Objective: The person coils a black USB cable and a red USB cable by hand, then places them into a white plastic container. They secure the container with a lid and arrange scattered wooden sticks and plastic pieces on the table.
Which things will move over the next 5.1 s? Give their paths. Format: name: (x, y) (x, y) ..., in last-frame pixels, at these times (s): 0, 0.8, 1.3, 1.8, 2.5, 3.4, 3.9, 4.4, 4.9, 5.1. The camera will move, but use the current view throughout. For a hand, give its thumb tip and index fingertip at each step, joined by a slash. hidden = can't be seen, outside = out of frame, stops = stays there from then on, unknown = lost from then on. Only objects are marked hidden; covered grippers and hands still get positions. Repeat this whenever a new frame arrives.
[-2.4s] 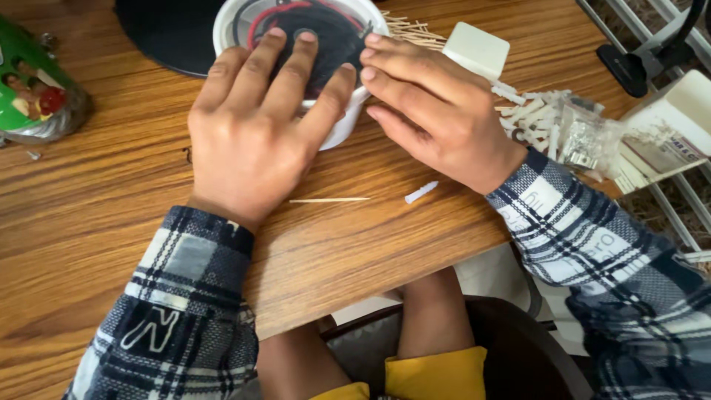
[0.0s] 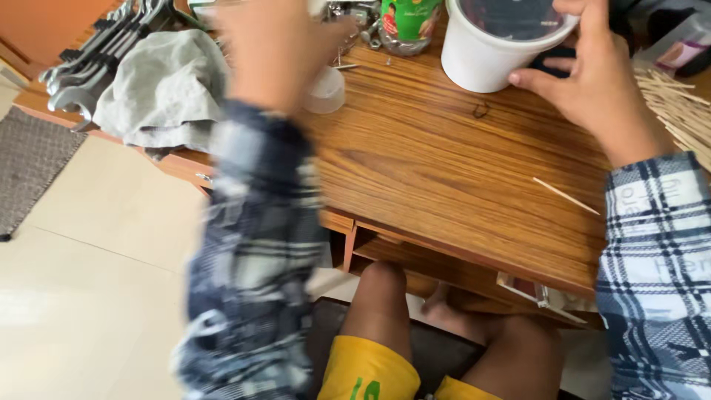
white plastic tub with clear lid: (502, 36) (519, 41) stops
pile of wooden toothpicks: (678, 111) (678, 111) (626, 110) (609, 155) (611, 161) (591, 164) (571, 163) (559, 161) (563, 160) (587, 166)
small clear toothpick jar with pink label: (680, 47) (680, 47) (680, 47) (680, 47) outside outside outside outside outside outside
left hand: (316, 35)/(278, 10) (415, 111)/(395, 82) (691, 99)/(701, 91) (629, 115)/(632, 94) (660, 115)/(666, 99) (687, 151)/(662, 99) (670, 122)/(662, 75) outside/(709, 58) (665, 125)/(650, 109) (702, 157)/outside
right hand: (512, 72)/(558, 11) (661, 71)/(694, 30) (646, 132)/(687, 99) outside/(710, 104) (703, 65)/outside outside outside outside outside outside

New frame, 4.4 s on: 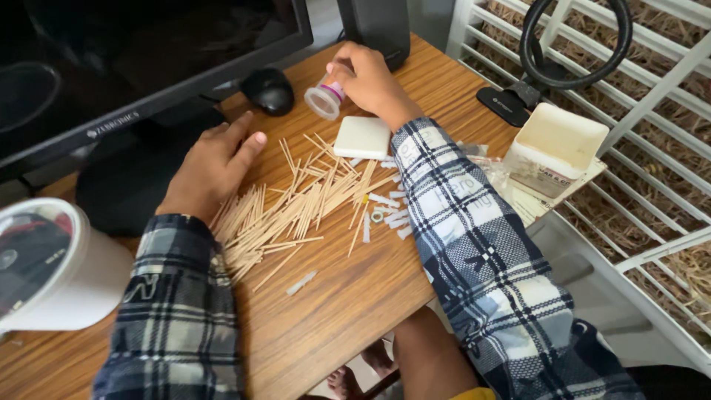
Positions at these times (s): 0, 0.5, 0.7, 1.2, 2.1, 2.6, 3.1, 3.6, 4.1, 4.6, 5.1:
pile of wooden toothpicks: (283, 211) (269, 225) (289, 214) (316, 206) (260, 244) (250, 246) (245, 250) (211, 234) (223, 217) (251, 243) (211, 238)
small clear toothpick jar with pink label: (327, 97) (322, 110) (334, 124) (334, 124) (334, 124) (334, 124) (334, 124) (334, 124) (342, 129) (343, 118) (356, 61)
flat white square box: (362, 138) (362, 138) (362, 138) (363, 149) (370, 154) (385, 147) stops
white plastic wall plug: hidden hidden hidden hidden hidden hidden hidden hidden (312, 167) (312, 167) (352, 145)
left hand: (259, 140)/(247, 117) (234, 215)/(235, 192) (284, 207)/(281, 168) (339, 196)/(342, 155) (318, 232)/(320, 213) (272, 216)/(276, 214) (300, 224)/(293, 210) (345, 259)/(312, 235) (304, 230)/(292, 228) (284, 189)/(274, 179) (340, 149)/(338, 150)
right hand: (330, 68)/(337, 65) (333, 79)/(323, 75) (346, 82)/(327, 78) (373, 168)/(358, 134) (363, 173)/(353, 167) (364, 195)/(356, 183) (350, 186)/(349, 183) (286, 189)/(287, 184) (359, 122)/(335, 100) (363, 130)/(351, 94) (355, 87)/(368, 49)

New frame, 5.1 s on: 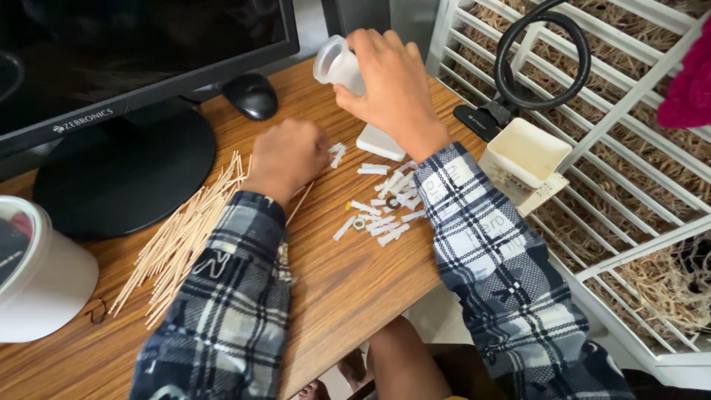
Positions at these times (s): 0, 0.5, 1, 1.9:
pile of wooden toothpicks: (183, 239) (183, 239) (173, 241) (140, 251)
small clear toothpick jar with pink label: (339, 64) (320, 92) (291, 132) (277, 151)
white plastic wall plug: (339, 158) (371, 187) (359, 185) (359, 185)
left hand: (322, 152)/(321, 152) (366, 181)/(352, 172) (301, 206)/(296, 171) (279, 232)/(273, 203)
right hand: (339, 91)/(351, 53) (315, 108)/(313, 50) (292, 144)/(285, 108) (292, 169)/(293, 152)

